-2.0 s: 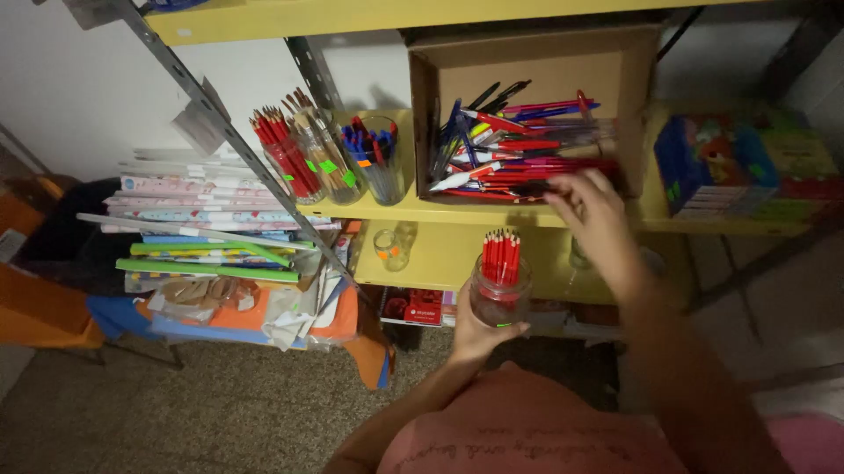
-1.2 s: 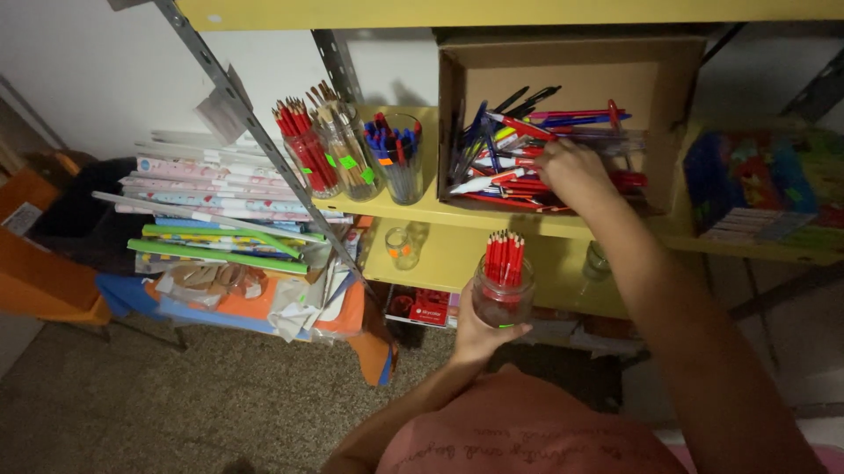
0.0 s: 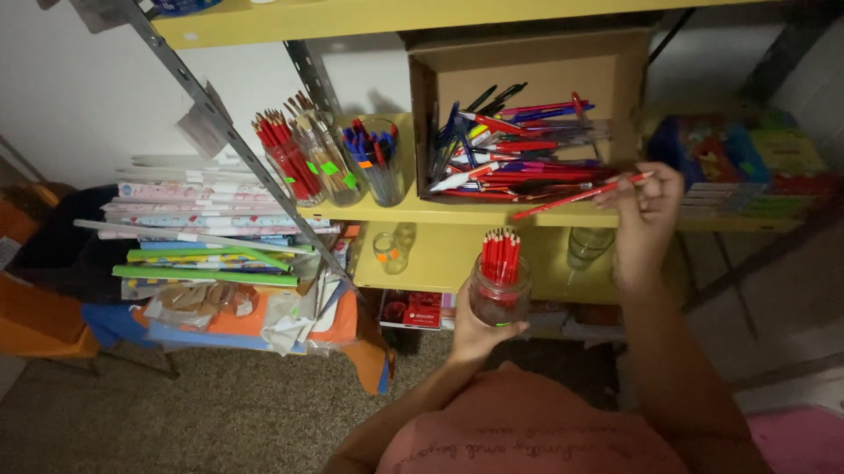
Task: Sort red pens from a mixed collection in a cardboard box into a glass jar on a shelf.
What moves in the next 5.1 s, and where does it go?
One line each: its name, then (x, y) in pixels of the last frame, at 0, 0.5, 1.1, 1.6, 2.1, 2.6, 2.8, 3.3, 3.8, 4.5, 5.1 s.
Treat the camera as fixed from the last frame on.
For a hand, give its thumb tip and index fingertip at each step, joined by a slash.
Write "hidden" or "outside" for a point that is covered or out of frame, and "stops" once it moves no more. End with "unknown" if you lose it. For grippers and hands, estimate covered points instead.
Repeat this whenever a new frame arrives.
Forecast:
red pencil: (583, 195) (546, 239) (510, 263) hidden hidden hidden hidden hidden hidden hidden hidden
red pencil: hidden hidden hidden hidden hidden hidden hidden hidden (579, 161) (585, 215) (507, 264)
left hand: (529, 331)/(485, 276) (531, 333)/(488, 279) (527, 335)/(488, 282) (526, 334)/(487, 283) (524, 336)/(488, 284) (524, 328)/(482, 279) (512, 327)/(474, 282) (514, 329)/(472, 279) (520, 329)/(476, 279) (525, 336)/(485, 284) (527, 333)/(480, 279)
right hand: (627, 178)/(645, 166) (573, 218)/(580, 193) (511, 261)/(510, 238) (552, 240)/(554, 221) (552, 228)/(555, 215) (519, 173)/(519, 165) (512, 178)/(515, 169) (519, 174)/(523, 163) (591, 143)/(600, 148) (612, 201)/(645, 176) (510, 266)/(514, 233)

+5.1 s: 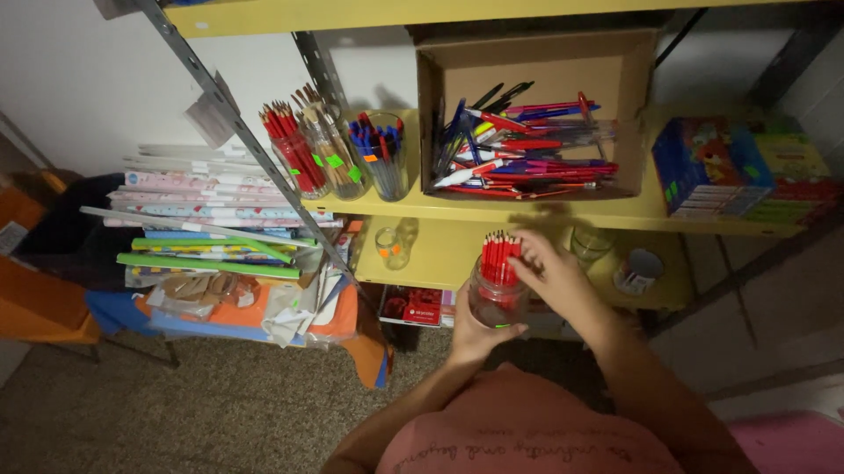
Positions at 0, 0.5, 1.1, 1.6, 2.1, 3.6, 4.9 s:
glass jar of red pencils: (497, 294) (499, 293) (499, 294) (492, 292) (480, 291) (496, 295) (494, 297)
red pencil: hidden hidden hidden hidden hidden (596, 219) (507, 265)
right hand: (514, 264)/(519, 231) (523, 251)/(526, 237) (547, 243)/(549, 234) (528, 170)/(532, 164) (510, 185)/(513, 180) (606, 215)/(624, 208) (501, 256)/(496, 227)

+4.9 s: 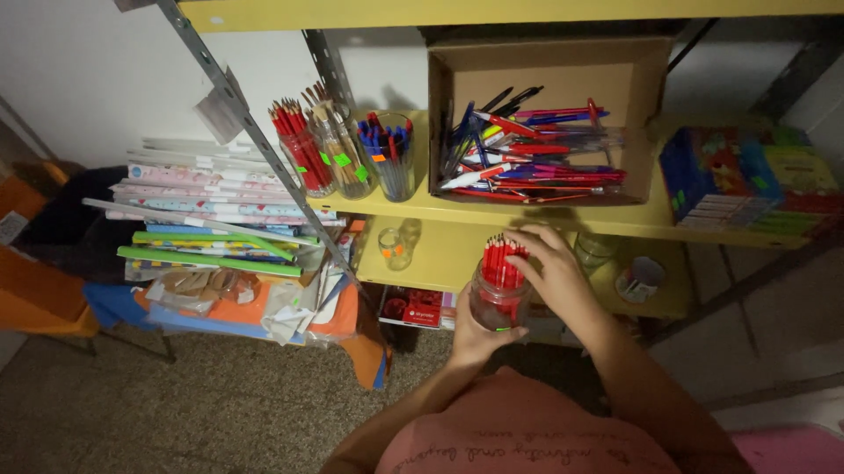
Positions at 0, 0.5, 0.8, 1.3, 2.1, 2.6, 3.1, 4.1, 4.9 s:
red pencil: hidden hidden hidden hidden hidden (585, 181) (588, 198) (513, 268) hidden
left hand: (530, 336)/(493, 284) (525, 338)/(490, 287) (524, 334)/(482, 281) (519, 331)/(479, 278) (515, 329)/(474, 277) (524, 334)/(482, 279) (521, 330)/(480, 280) (526, 336)/(485, 281) (529, 336)/(488, 279)
right hand: (507, 257)/(503, 227) (540, 236)/(542, 213) (563, 221)/(564, 198) (526, 184)/(525, 179) (524, 161)/(525, 152) (623, 173)/(631, 164) (628, 183)/(669, 155) (513, 261)/(516, 234) (517, 258)/(525, 224)

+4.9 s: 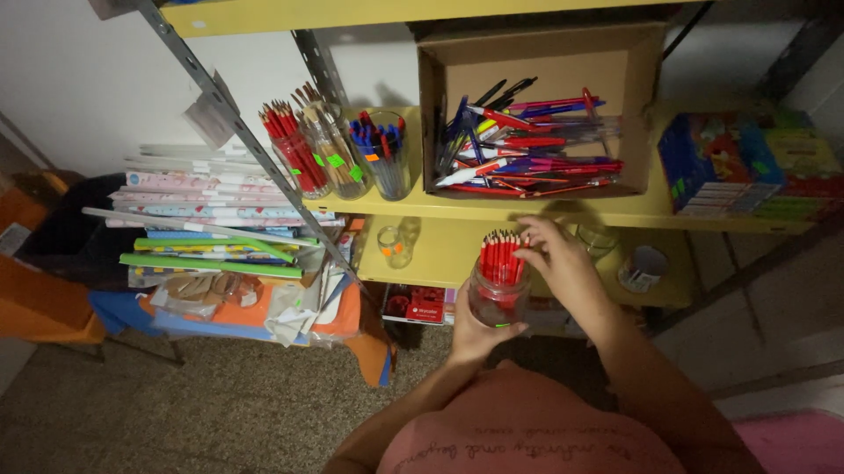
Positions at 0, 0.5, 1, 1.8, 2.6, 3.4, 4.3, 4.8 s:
red pencil: hidden hidden hidden hidden (541, 131) (529, 219) (510, 260) hidden
right hand: (516, 252)/(523, 217) (521, 248)/(529, 213) (508, 187)/(508, 182) (507, 192)/(516, 188) (542, 156)/(537, 152) (525, 236)/(521, 221) (518, 250)/(522, 234) (584, 218)/(593, 208)

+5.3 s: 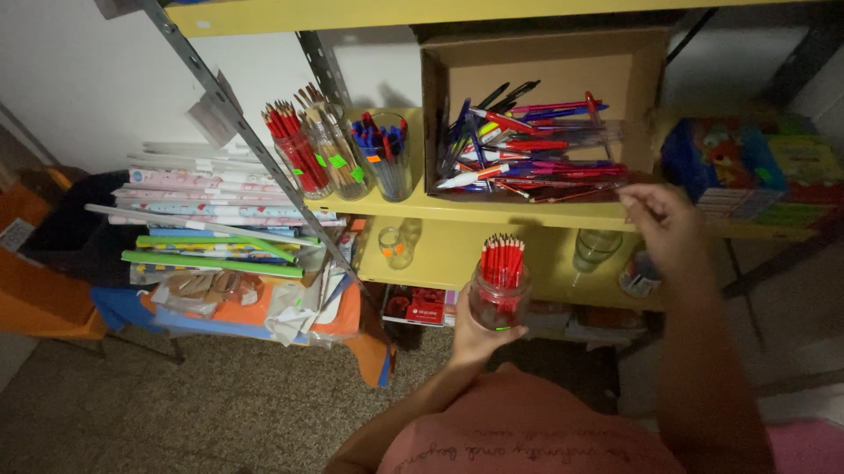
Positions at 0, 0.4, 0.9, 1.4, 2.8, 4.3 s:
red pencil: hidden hidden hidden hidden (595, 155) (518, 265)
right hand: (627, 201)/(619, 195) (597, 155)/(584, 157) (577, 174)/(570, 163) (582, 178)/(570, 157) (629, 170)/(623, 156) (522, 260)/(529, 246)

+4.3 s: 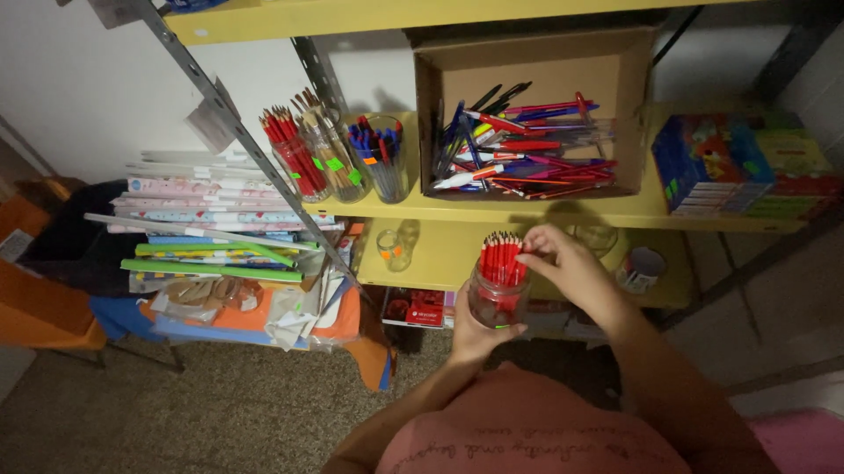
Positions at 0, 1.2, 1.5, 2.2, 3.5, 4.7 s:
glass jar of red pencils: (498, 294) (494, 293) (486, 291) (490, 291) (482, 299) (307, 299)
blue-capped ballpoint pen: hidden hidden hidden (557, 139) (559, 181) (376, 203)
left hand: (526, 332)/(483, 279) (524, 330)/(484, 279) (516, 326)/(475, 278) (521, 328)/(478, 278) (515, 332)/(465, 284) (320, 331)/(307, 292)
right hand: (519, 257)/(526, 243) (539, 170)/(538, 165) (519, 171)/(526, 162) (548, 142)/(566, 133) (562, 176)/(559, 162) (377, 199)/(389, 188)

